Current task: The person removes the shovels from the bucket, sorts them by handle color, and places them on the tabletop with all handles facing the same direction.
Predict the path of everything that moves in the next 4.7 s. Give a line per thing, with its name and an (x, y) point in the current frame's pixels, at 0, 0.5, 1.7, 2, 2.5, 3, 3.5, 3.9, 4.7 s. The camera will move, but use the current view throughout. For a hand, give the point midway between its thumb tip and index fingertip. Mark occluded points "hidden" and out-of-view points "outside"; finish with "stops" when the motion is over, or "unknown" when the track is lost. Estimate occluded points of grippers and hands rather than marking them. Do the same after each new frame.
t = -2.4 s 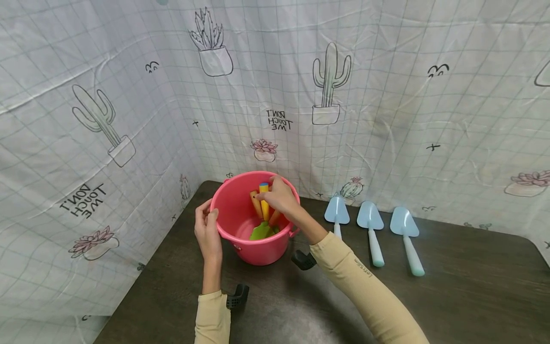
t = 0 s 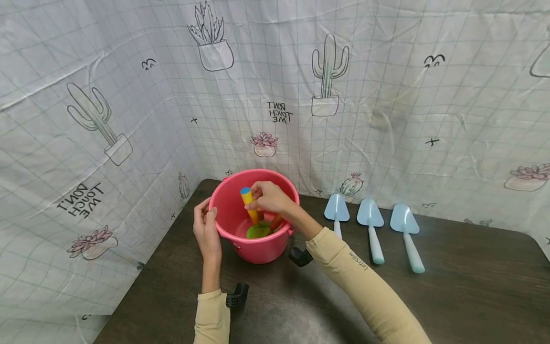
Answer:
green shovel with yellow handle: (253, 218) (254, 218) (251, 196) (250, 194) (251, 196) (253, 196) (257, 194) (260, 192) (264, 181)
right hand: (258, 200) (258, 200) (263, 175) (266, 173) (269, 171) (272, 166) (285, 172) (291, 176) (298, 174)

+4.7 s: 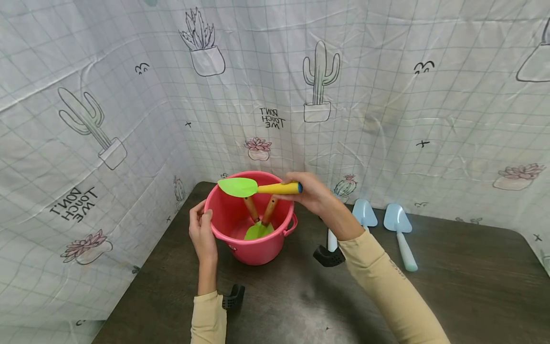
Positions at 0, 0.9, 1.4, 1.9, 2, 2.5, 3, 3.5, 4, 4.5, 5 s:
green shovel with yellow handle: (260, 189) (274, 179) (277, 176) (283, 174) (284, 174) (292, 176) (302, 178) (308, 181) (317, 190) (327, 198) (332, 208)
right hand: (292, 181) (285, 183) (289, 181) (295, 179) (297, 179) (304, 182) (312, 185) (319, 187) (329, 195) (338, 202) (343, 211)

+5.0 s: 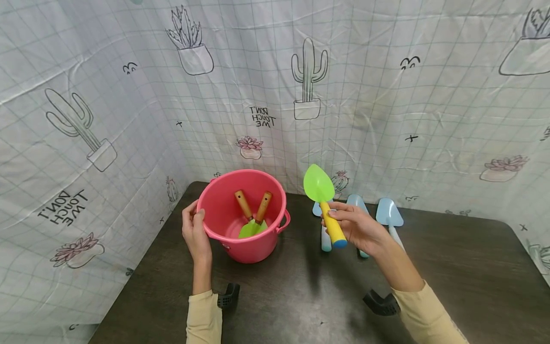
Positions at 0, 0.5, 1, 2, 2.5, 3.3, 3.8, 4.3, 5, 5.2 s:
green shovel with yellow handle: (324, 204) (330, 213) (334, 219) (343, 234) (347, 249) (352, 273) (350, 280) (349, 284) (347, 288) (347, 289)
right hand: (335, 207) (339, 216) (342, 222) (350, 237) (353, 253) (357, 277) (357, 283) (357, 287) (354, 291) (354, 291)

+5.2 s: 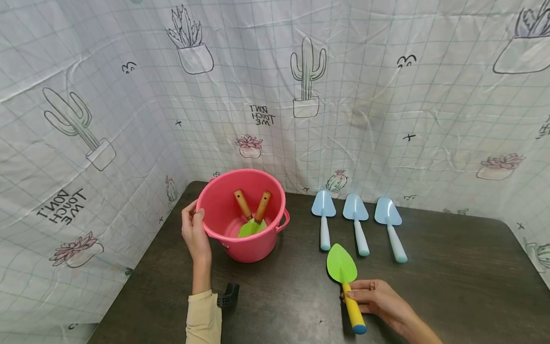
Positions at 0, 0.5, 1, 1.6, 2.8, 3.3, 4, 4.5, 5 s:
green shovel with yellow handle: (346, 287) (345, 288) (345, 290) (344, 292) (333, 293) stops
right hand: (353, 289) (353, 290) (355, 294) (354, 297) (353, 280) (350, 271) (337, 255) (327, 236) (314, 222)

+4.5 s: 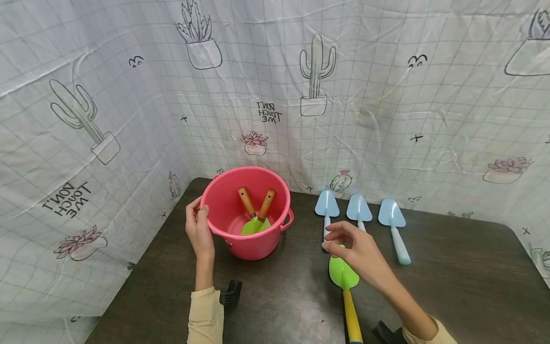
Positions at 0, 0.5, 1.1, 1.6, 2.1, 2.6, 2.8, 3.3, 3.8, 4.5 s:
right hand: (332, 236) (320, 221) (314, 212) (307, 208) (299, 205) (291, 204) (287, 203) (276, 199) (271, 196) (263, 197)

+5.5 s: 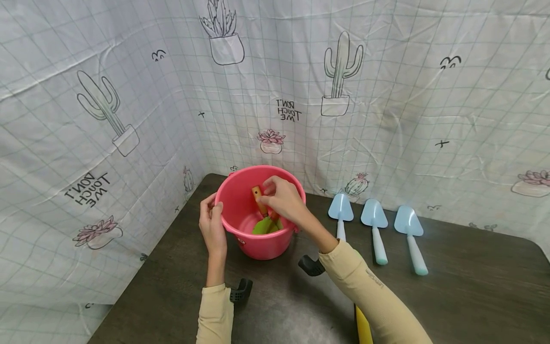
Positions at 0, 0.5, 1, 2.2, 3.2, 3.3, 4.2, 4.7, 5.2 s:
pale green shovel with wooden handle: (264, 212) (264, 212) (264, 212) (264, 212) (264, 211) (263, 212) (262, 212) (261, 208) (257, 202)
right hand: (270, 193) (269, 192) (267, 192) (268, 195) (263, 198) (263, 199) (265, 200) (264, 191) (265, 180)

